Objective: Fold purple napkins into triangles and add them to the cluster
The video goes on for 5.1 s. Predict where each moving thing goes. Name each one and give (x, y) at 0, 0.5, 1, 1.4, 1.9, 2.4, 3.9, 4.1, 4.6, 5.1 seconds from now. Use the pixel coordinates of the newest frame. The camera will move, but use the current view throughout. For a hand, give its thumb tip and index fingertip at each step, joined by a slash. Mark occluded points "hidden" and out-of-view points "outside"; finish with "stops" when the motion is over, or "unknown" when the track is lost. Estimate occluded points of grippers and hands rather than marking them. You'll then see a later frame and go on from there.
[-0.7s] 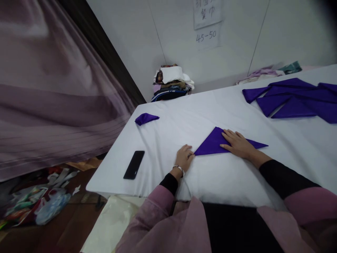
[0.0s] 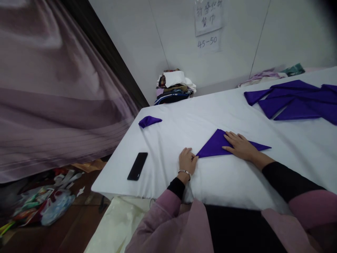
left hand: (197, 157)/(196, 159) (194, 158)/(195, 159) (236, 170)/(229, 151) (232, 171)/(221, 150) (194, 160)/(194, 156) (195, 161)/(198, 160) (236, 151)/(224, 137) (235, 151)/(223, 137) unknown
right hand: (223, 148)/(222, 134) (223, 148)/(222, 134) (224, 147)/(222, 135) (223, 148)/(222, 135) (224, 148)/(223, 135) (226, 149)/(223, 136) (225, 148)/(222, 135) (228, 147)/(224, 134) (259, 133)/(257, 125) (262, 143)/(259, 143)

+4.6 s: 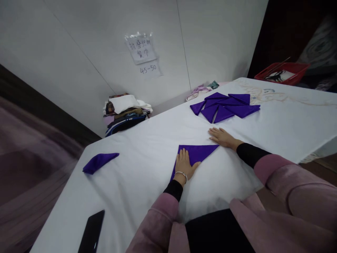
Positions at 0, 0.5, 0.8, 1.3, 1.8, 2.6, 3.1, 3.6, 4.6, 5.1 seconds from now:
right hand: (210, 138)/(207, 132) (214, 146)/(213, 146) (210, 145)/(207, 143) (185, 161)/(181, 151) (186, 164)/(181, 153) stops

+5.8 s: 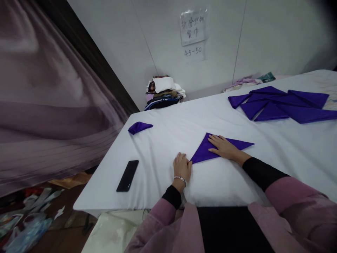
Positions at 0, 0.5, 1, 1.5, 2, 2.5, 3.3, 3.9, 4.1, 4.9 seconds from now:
purple cloth napkin: (213, 148) (213, 148) (213, 148) (213, 148) (213, 148) (213, 148) (213, 148) (213, 148) (214, 147) (212, 158)
left hand: (190, 162)/(190, 164) (188, 164)/(189, 164) (184, 164)/(187, 163) (220, 154)/(213, 140) (218, 153)/(210, 141) unknown
right hand: (209, 150)/(206, 139) (209, 150)/(206, 139) (210, 151)/(206, 139) (210, 150)/(206, 139) (216, 146)/(213, 134) (242, 129)/(238, 125) (244, 143)/(245, 144) (217, 151)/(215, 141) (218, 152)/(215, 141) (224, 163)/(212, 158)

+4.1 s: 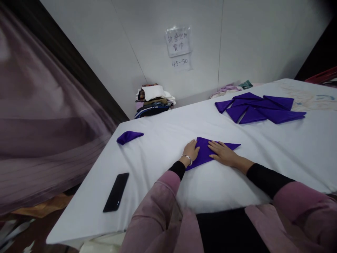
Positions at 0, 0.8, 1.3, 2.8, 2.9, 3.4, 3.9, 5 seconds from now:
purple cloth napkin: (206, 151) (205, 163) (204, 162) (204, 159) (205, 157) (209, 154) stops
left hand: (199, 147)/(198, 141) (195, 153)/(192, 146) (193, 154)/(190, 147) (193, 154)/(190, 147) (193, 154)/(190, 147) (191, 155)/(194, 153) (196, 155)/(196, 157) (193, 151)/(192, 159)
right hand: (210, 157)/(206, 146) (216, 167)/(205, 163) (209, 191)/(196, 184) (205, 180)/(196, 175) (206, 178)/(199, 175) (213, 157)/(213, 156) (216, 147)/(215, 145) (214, 140)/(212, 137)

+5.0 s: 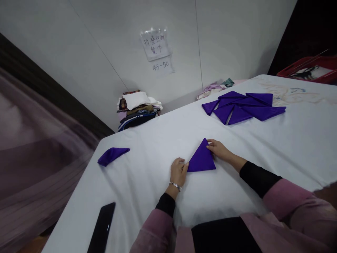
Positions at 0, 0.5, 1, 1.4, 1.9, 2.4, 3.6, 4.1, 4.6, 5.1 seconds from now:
purple cloth napkin: (203, 159) (202, 159) (201, 163) (202, 170) (203, 170) (204, 170) (202, 169) stops
left hand: (187, 163)/(187, 172) (187, 164)/(185, 171) (186, 169)/(185, 174) (193, 162)/(193, 163) (203, 149)/(205, 151) (203, 149)/(206, 151) (207, 163)/(207, 155) (212, 173)/(210, 161) stops
right hand: (206, 147)/(204, 143) (207, 145)/(204, 139) (208, 151)/(205, 143) (209, 155)/(206, 146) (208, 154)/(207, 151) (206, 153)/(207, 152) (208, 150)/(207, 153) (209, 151)/(208, 150) (205, 149)/(209, 149) (206, 149)/(206, 146)

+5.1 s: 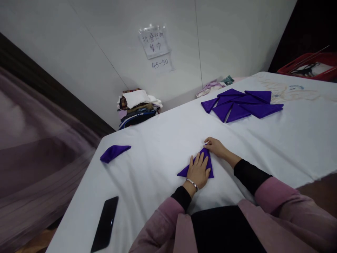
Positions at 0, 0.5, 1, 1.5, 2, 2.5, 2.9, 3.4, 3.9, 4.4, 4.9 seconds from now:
left hand: (210, 169)/(208, 157) (211, 169)/(209, 157) (211, 169)/(210, 157) (211, 170)/(210, 159) (211, 169)/(209, 157) (212, 169)/(209, 157) (212, 169)/(210, 158) (178, 178)/(178, 174) (182, 178)/(183, 178) (181, 183)/(184, 184) (183, 180)/(183, 179)
right hand: (204, 146)/(205, 143) (206, 145)/(204, 143) (205, 159)/(199, 150) (197, 158)/(192, 149) (210, 138)/(211, 143) (205, 146)/(207, 146) (195, 160)/(192, 151) (195, 162)/(192, 150) (196, 163)/(193, 151) (196, 167)/(192, 155) (195, 165)/(191, 153)

